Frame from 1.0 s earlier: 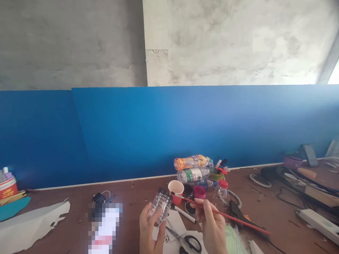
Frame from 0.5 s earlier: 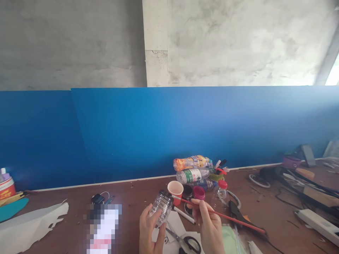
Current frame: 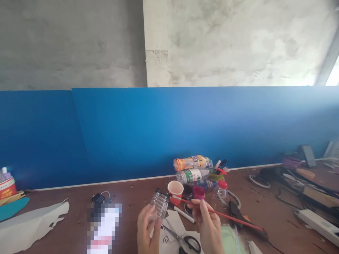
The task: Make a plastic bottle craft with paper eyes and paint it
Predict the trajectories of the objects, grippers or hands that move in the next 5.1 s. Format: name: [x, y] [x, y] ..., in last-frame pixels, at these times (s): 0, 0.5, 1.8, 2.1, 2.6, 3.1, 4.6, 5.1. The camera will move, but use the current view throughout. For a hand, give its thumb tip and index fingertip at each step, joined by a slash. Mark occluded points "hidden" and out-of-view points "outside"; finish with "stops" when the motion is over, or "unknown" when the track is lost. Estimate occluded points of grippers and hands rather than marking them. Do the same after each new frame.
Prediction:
long red paintbrush: [214, 212] [212, 212] [212, 209] [211, 212] [210, 208] [209, 210] [211, 208] [207, 207]
left hand: [156, 218]/[154, 209] [159, 219]/[154, 208] [160, 220]/[154, 211] [163, 223]/[160, 215] [158, 217]/[151, 210] [160, 217]/[151, 210] [154, 210]/[150, 207] [152, 211]/[158, 208]

